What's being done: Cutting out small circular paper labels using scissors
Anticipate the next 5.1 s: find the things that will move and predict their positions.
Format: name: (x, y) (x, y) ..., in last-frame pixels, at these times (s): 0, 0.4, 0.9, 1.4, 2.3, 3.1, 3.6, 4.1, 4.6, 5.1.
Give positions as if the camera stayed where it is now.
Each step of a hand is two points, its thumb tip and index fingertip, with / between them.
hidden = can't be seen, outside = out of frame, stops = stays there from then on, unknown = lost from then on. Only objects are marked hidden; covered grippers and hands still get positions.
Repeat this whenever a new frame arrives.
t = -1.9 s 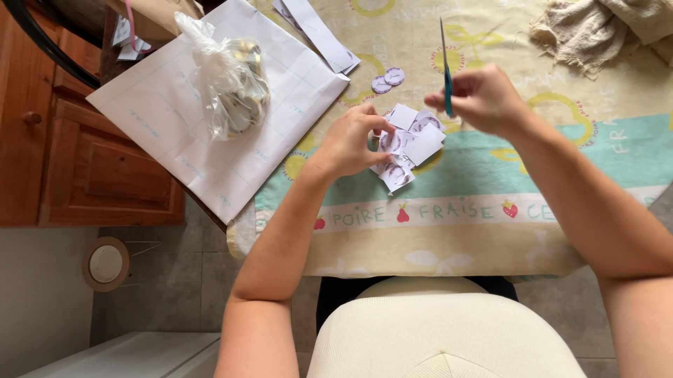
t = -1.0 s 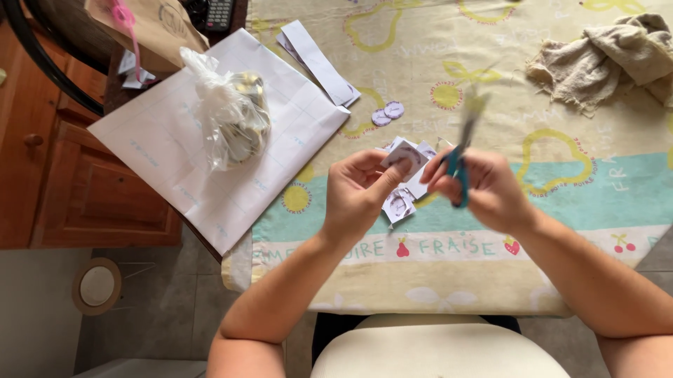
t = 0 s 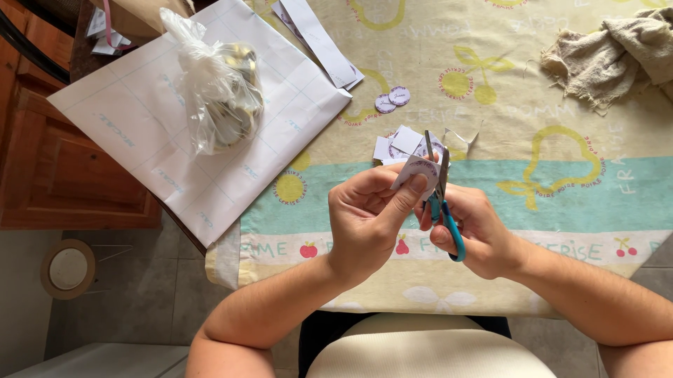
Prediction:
teal-handled scissors: (439, 196) (442, 201) (445, 204) (445, 207) (449, 213) (449, 216) (449, 218) (449, 219) (450, 213) (452, 208)
paper label with purple print (trimmed round): (419, 176) (418, 177) (421, 186) (419, 191) (422, 201) (424, 199) (422, 199) stops
left hand: (424, 182)/(424, 194) (423, 184)/(422, 199) (429, 193)/(425, 207) (426, 199)/(416, 215) (423, 214)/(405, 230) (424, 209)/(415, 219) (419, 206)/(410, 222) (419, 209)/(405, 223) (418, 205)/(401, 220) (418, 205)/(399, 221)
right hand: (429, 229)/(422, 228) (431, 230)/(428, 233) (434, 241)/(430, 237) (437, 248)/(434, 243) (453, 262)/(458, 248) (444, 257)/(429, 238) (447, 260)/(437, 244) (448, 260)/(442, 245) (453, 258)/(457, 243) (456, 255)/(467, 240)

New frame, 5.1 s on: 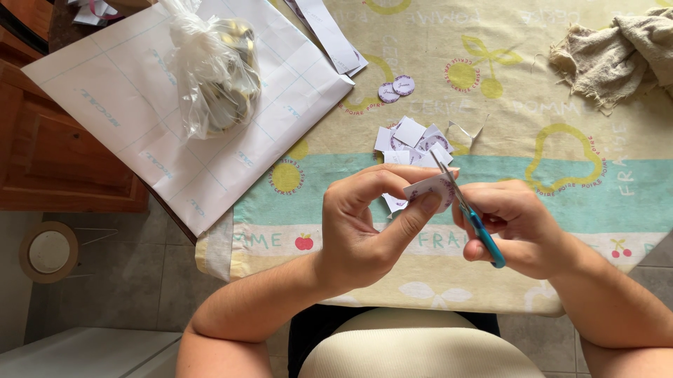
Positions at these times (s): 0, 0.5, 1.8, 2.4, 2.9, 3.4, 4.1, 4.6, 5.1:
left hand: (433, 199)/(412, 216) (432, 191)/(422, 210) (434, 196)/(416, 214) (430, 191)/(427, 212) (435, 191)/(426, 217) (437, 194)/(430, 210) (434, 192)/(423, 211) stops
right hand: (466, 253)/(476, 236) (446, 246)/(434, 233) (460, 250)/(470, 235) (450, 249)/(442, 238) (458, 251)/(452, 237) (461, 253)/(467, 237) (459, 253)/(453, 238) (465, 256)/(470, 238) (451, 255)/(443, 246)

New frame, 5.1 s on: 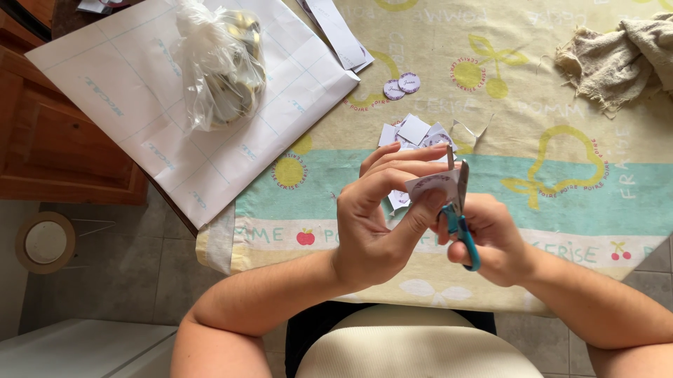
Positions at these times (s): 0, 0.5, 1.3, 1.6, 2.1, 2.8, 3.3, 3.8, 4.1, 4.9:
teal-handled scissors: (459, 209) (464, 211) (466, 202) (500, 160) (518, 134) (540, 138) (547, 148) (560, 159) (562, 163) (570, 159)
paper label with purple print (trimmed round): (433, 188) (436, 190) (435, 189) (493, 125) (552, 64) (565, 76) (568, 83) (576, 100) (577, 108) (587, 115)
left hand: (439, 191)/(429, 206) (444, 195)/(436, 210) (445, 192)/(417, 212) (481, 141)/(469, 148) (551, 78)/(531, 104) (559, 86)/(536, 131) (563, 94)/(540, 134) (574, 107)/(532, 149) (586, 113)/(536, 157) (597, 127)/(555, 151)
right hand: (457, 253)/(447, 244) (467, 249)/(462, 235) (471, 246)/(470, 231) (495, 213)/(472, 209) (507, 196)/(469, 187) (534, 201)/(501, 187) (544, 213)/(512, 197) (567, 237)/(537, 207) (571, 246)/(546, 209) (583, 256)/(541, 206)

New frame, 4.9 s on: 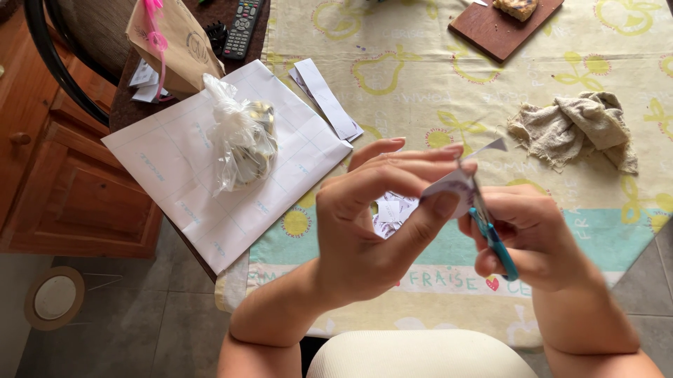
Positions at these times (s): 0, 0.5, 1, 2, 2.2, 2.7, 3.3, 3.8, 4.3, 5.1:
teal-handled scissors: (481, 210) (473, 214) (474, 216) (483, 224) (481, 223) (483, 226) (466, 215) (471, 217) (474, 220) (465, 221)
paper label with purple print (trimmed round): (449, 192) (455, 190) (453, 191) (459, 206) (454, 207) (449, 213) (443, 191) (443, 196) (440, 201) (435, 197)
left hand: (454, 197)/(438, 209) (456, 195)/(443, 214) (456, 193)/(443, 214) (465, 209)/(446, 235) (462, 207)/(445, 235) (458, 213)/(435, 240) (449, 193)/(437, 211) (453, 198)/(438, 219) (453, 201)/(438, 222) (448, 199)/(435, 214)
right hand: (485, 269)/(475, 242) (466, 263)/(454, 241) (469, 264)/(455, 244) (482, 275)/(454, 239) (482, 276)/(459, 240) (485, 281)/(482, 252) (455, 259)/(446, 241) (467, 265)/(457, 240) (475, 270)/(470, 248) (459, 267)/(445, 247)

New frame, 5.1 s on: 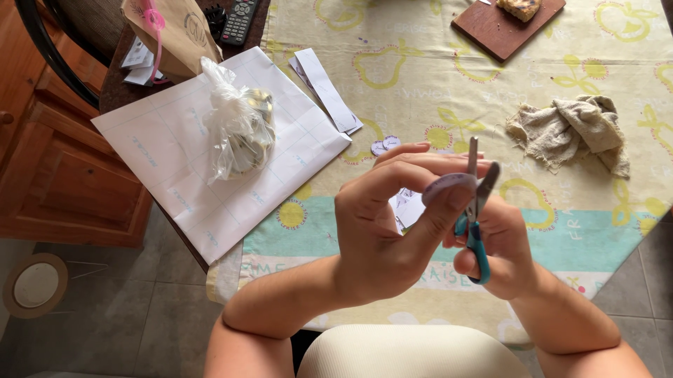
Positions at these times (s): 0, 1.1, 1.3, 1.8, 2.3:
teal-handled scissors: (472, 215) (487, 222) (487, 224) (492, 228) (485, 218)
paper label with purple print (trimmed round): (450, 188) (459, 205) (457, 205) (458, 207) (459, 198)
left hand: (464, 190)/(449, 205) (477, 208)/(458, 229) (472, 208)/(457, 231) (477, 213)/(460, 224) (473, 202)/(462, 215)
right hand: (467, 262)/(449, 241) (489, 275)/(457, 236) (490, 277)/(476, 244) (490, 278)/(484, 249) (476, 271)/(442, 216)

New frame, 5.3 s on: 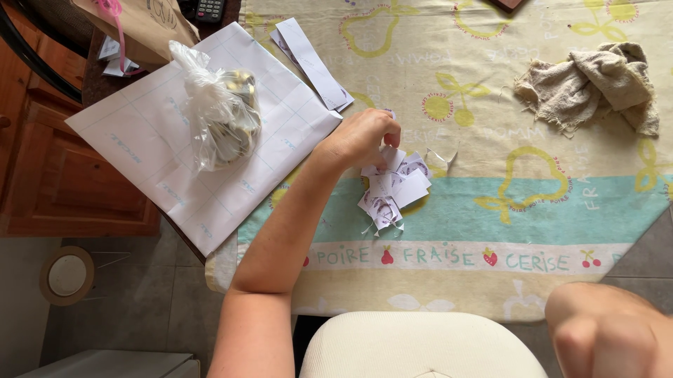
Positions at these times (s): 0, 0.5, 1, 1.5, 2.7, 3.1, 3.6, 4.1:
teal-handled scissors: hidden (626, 202) (541, 90) (466, 135) (457, 174) (463, 179) (465, 183) (471, 187)
square paper label with purple print: (391, 159) (388, 160) (461, 126) (417, 114) (427, 150) (430, 159) (429, 165) (432, 171)
left hand: (378, 169)/(391, 150) (395, 165)/(395, 158) (439, 126)/(461, 125) (413, 126)/(410, 140) (420, 163)/(415, 188) (427, 172)/(418, 190) (427, 175)/(416, 198) (434, 181)/(418, 201)

